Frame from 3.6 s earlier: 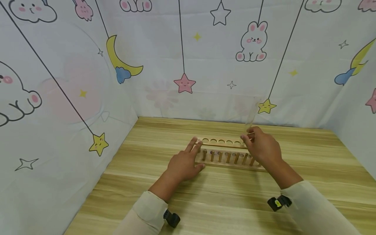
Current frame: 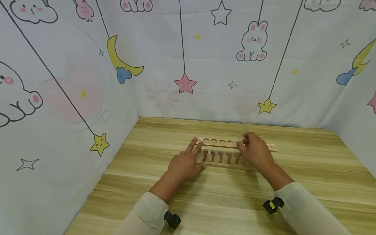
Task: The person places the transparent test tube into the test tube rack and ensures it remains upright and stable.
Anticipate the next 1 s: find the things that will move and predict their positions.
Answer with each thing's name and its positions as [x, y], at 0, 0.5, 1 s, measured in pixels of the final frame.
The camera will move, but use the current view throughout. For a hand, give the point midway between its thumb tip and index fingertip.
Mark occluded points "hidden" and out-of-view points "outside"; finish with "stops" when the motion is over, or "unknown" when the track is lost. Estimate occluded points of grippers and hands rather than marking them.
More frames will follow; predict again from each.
right hand: [236, 138] [243, 136] [253, 138]

